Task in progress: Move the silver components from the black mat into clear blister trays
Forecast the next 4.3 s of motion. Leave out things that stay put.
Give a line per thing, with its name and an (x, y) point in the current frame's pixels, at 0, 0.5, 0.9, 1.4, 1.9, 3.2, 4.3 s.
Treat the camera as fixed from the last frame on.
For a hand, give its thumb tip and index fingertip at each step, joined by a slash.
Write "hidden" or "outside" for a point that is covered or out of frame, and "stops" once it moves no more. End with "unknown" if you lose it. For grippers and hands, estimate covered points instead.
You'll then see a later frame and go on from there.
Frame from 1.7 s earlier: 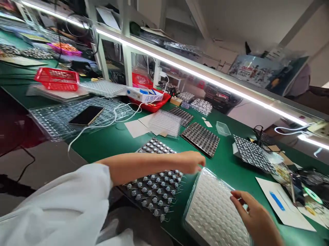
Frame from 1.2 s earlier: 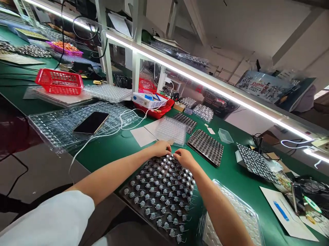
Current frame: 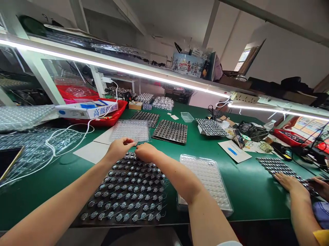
small round silver component: (136, 153) (138, 153) (162, 146) (215, 165) (210, 165) hidden hidden
small round silver component: (135, 143) (127, 146) (134, 144) (194, 156) (206, 158) (211, 166) hidden
left hand: (137, 143)/(134, 143) (128, 146)/(127, 147) (134, 146)/(134, 145) (194, 158)/(193, 156) (208, 160)/(206, 159) (212, 166)/(211, 164) (122, 157)/(124, 156)
right hand: (138, 154)/(138, 155) (137, 155)/(139, 156) (162, 144)/(161, 145) (217, 164)/(218, 169) (212, 165)/(213, 163) (221, 169)/(221, 172) (132, 157)/(133, 158)

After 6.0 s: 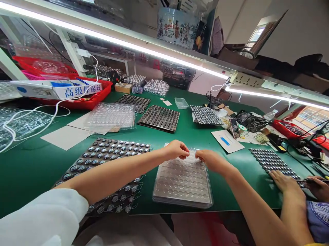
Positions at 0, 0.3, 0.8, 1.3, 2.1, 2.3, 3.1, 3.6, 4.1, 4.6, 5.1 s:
small round silver component: (189, 153) (192, 157) (197, 158) (195, 159) (193, 160) (193, 160) (193, 160) hidden hidden hidden hidden
small round silver component: hidden hidden hidden hidden (109, 145) (110, 146) (197, 153) (199, 161) hidden hidden hidden
small round silver component: hidden hidden hidden hidden (100, 142) (103, 141) (111, 138) (181, 155) (198, 162) hidden hidden
left hand: (191, 156)/(189, 154) (193, 159)/(192, 158) (196, 161)/(197, 161) (197, 164)/(195, 158) (100, 145)/(103, 144) (101, 145)/(103, 145) (110, 139)/(112, 140) (180, 157)/(180, 157) (198, 164)/(198, 165) (198, 169)/(197, 161) (90, 144)/(93, 143)
right hand: (204, 160)/(197, 160) (202, 160)/(196, 154) (211, 163)/(209, 157) (209, 163)/(209, 157) (110, 145)/(114, 145) (111, 145)/(114, 146) (197, 156)/(196, 156) (205, 164)/(200, 169) (210, 164)/(207, 160) (211, 170)/(211, 164) (135, 154)/(134, 155)

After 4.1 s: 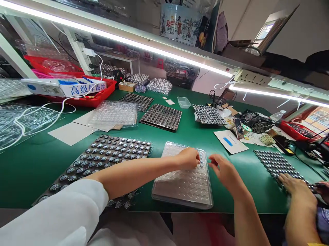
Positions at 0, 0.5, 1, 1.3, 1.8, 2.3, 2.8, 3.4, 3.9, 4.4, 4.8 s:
small round silver component: hidden hidden hidden (102, 148) (105, 143) (190, 157) (200, 167) hidden hidden hidden hidden
small round silver component: hidden hidden hidden (93, 142) (83, 134) (123, 143) (184, 161) (199, 168) hidden hidden hidden
left hand: (198, 164)/(199, 165) (198, 169)/(198, 161) (93, 141)/(96, 139) (92, 145)/(95, 144) (84, 135)/(86, 136) (124, 144)/(127, 143) (186, 164)/(185, 162) (198, 169)/(199, 170) (196, 174)/(196, 164) (95, 143)/(99, 141) (96, 146)/(100, 145)
right hand: (211, 164)/(209, 160) (212, 170)/(212, 164) (135, 151)/(135, 153) (102, 147)/(107, 147) (105, 144)/(107, 145) (192, 160)/(189, 161) (206, 169)/(202, 174) (215, 173)/(211, 165) (210, 174)/(210, 166) (126, 150)/(126, 151) (109, 147)/(112, 147)

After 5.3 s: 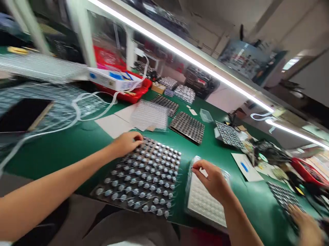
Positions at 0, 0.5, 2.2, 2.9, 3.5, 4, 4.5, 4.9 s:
small round silver component: (193, 168) (234, 198) hidden hidden hidden (231, 199) stops
small round silver component: (142, 141) (202, 174) hidden hidden hidden (224, 195) stops
small round silver component: hidden hidden hidden (143, 153) (189, 190) (244, 211) (229, 198) (232, 203)
small round silver component: hidden hidden hidden (135, 146) (134, 146) (135, 148) (136, 148) (142, 147)
left hand: (143, 143)/(143, 143) (209, 180)/(206, 177) (149, 154)/(150, 154) (135, 149)/(134, 148) (134, 148)/(133, 149) (135, 149)/(133, 148) (137, 149)/(135, 148) (144, 149)/(142, 148)
right hand: (196, 170)/(195, 170) (239, 202)/(235, 205) (207, 193)/(204, 186) (144, 152)/(145, 153) (191, 195)/(191, 193) (248, 215)/(243, 212) (236, 203)/(228, 200) (244, 218)/(242, 206)

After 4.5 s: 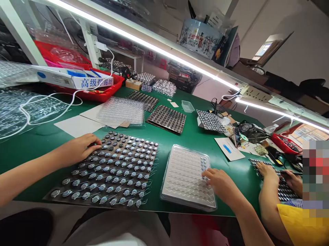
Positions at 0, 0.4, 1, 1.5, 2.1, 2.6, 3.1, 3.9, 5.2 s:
small round silver component: (101, 145) (102, 142) (205, 180) hidden hidden hidden hidden hidden hidden
small round silver component: hidden hidden hidden hidden hidden (119, 150) (145, 169) (206, 184) hidden
small round silver component: hidden hidden hidden hidden hidden (105, 144) (104, 144) (198, 178) hidden
left hand: (101, 146)/(100, 146) (104, 143)/(103, 142) (204, 180)/(204, 181) (201, 179)/(200, 173) (90, 148)/(95, 146) (104, 148)/(106, 146) (101, 146)/(101, 147) (198, 181)/(196, 180) (102, 150)/(105, 150)
right hand: (211, 180)/(203, 179) (215, 192)/(213, 181) (227, 211)/(226, 203) (225, 208)/(225, 199) (134, 159)/(134, 159) (117, 149)/(118, 150) (146, 168)/(144, 169) (211, 187)/(210, 193) unknown

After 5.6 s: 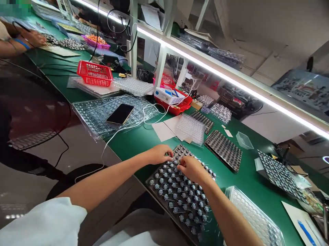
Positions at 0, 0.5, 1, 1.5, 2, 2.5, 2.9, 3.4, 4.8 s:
small round silver component: (179, 166) (183, 167) (211, 204) outside outside outside stops
small round silver component: (172, 157) (173, 157) (174, 155) (179, 156) (258, 242) outside outside stops
left hand: (173, 160)/(173, 159) (172, 159)/(171, 161) (172, 160)/(171, 159) (181, 160)/(177, 155) outside/(256, 242) outside outside (177, 163)/(177, 162) (185, 166)/(181, 161)
right hand: (180, 165)/(182, 167) (186, 166)/(185, 167) (215, 208)/(215, 210) outside outside outside outside (217, 219)/(213, 210) (225, 216)/(223, 210)

